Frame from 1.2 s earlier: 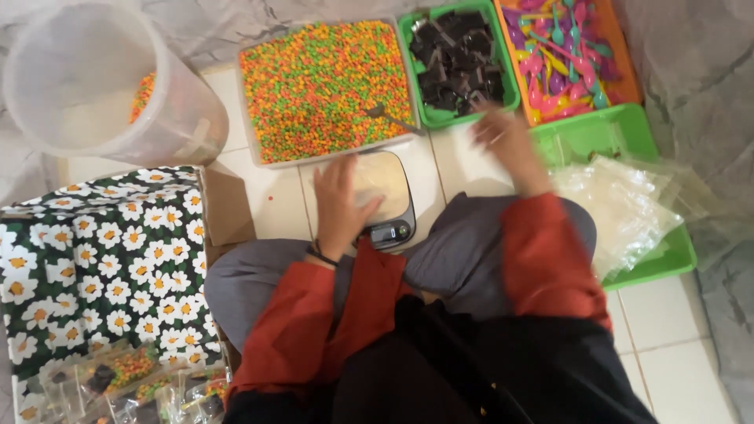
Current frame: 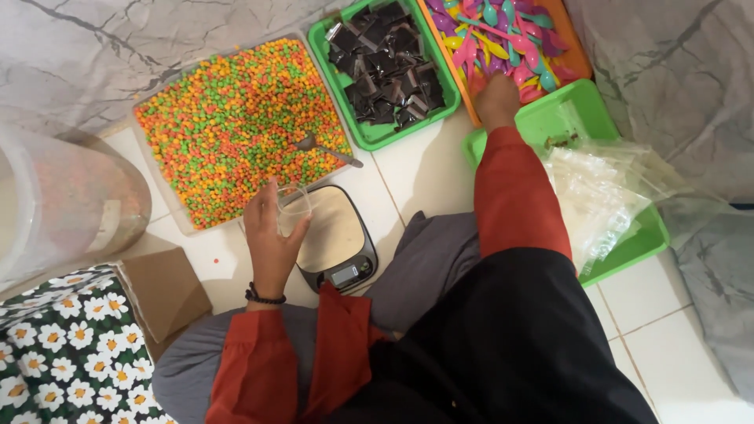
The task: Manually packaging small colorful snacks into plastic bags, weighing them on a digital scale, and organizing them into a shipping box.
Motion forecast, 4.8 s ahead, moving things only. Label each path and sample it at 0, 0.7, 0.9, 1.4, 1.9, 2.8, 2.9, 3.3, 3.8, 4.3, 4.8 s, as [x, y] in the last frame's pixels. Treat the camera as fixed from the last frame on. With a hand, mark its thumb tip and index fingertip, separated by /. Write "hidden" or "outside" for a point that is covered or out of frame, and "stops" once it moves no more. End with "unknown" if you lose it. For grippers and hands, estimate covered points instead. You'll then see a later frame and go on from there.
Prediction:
small clear plastic bag: [291, 208] [297, 229] [307, 234] [328, 229] [264, 218] [244, 188] [246, 183] [250, 200] [256, 196] [234, 177] [242, 197]
pink plastic spoon: hidden [472, 100] [378, 184] [325, 226] [256, 209] [237, 197] [239, 195] [230, 220] [236, 219] hidden hidden
metal spoon: [326, 150] [326, 150] [326, 150] [326, 150] [331, 154] [320, 159] [324, 151] [319, 131] [298, 159] [338, 126] [333, 133]
left hand: [311, 217]/[273, 179] [317, 225]/[276, 187] [328, 232]/[291, 190] [339, 245]/[315, 197] [281, 219]/[240, 186] [266, 188]/[234, 163] [273, 187]/[230, 159] [285, 192]/[249, 159] [296, 186]/[253, 156] [254, 174]/[206, 157] [281, 178]/[236, 154]
right hand: [482, 88]/[494, 85] [471, 78]/[466, 70] [370, 179]/[359, 165] [348, 212]/[334, 196] [360, 167]/[368, 153] [344, 149]/[341, 146] [348, 142]/[345, 141] [359, 110]/[349, 114] [322, 136]/[314, 138] [362, 111]/[353, 113] [371, 112]/[362, 117]

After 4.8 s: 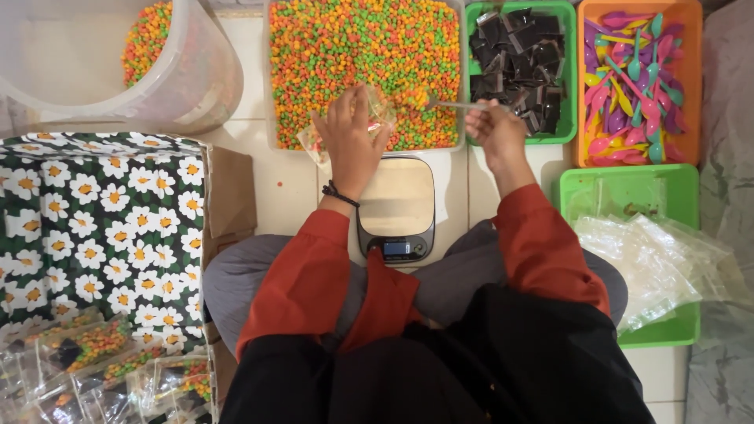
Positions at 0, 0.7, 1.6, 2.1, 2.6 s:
small clear plastic bag: [348, 127] [354, 131] [349, 135] [353, 137] [363, 105]
metal spoon: [445, 104] [418, 107] [441, 106] [419, 116] [458, 87]
left hand: [389, 126]/[366, 83] [397, 130]/[366, 85] [388, 137]/[368, 98] [391, 141]/[366, 99] [382, 113]/[349, 77]
right hand: [496, 101]/[481, 101] [465, 108]/[453, 100] [490, 103]/[477, 104] [465, 109]/[450, 107] [500, 102]/[489, 92]

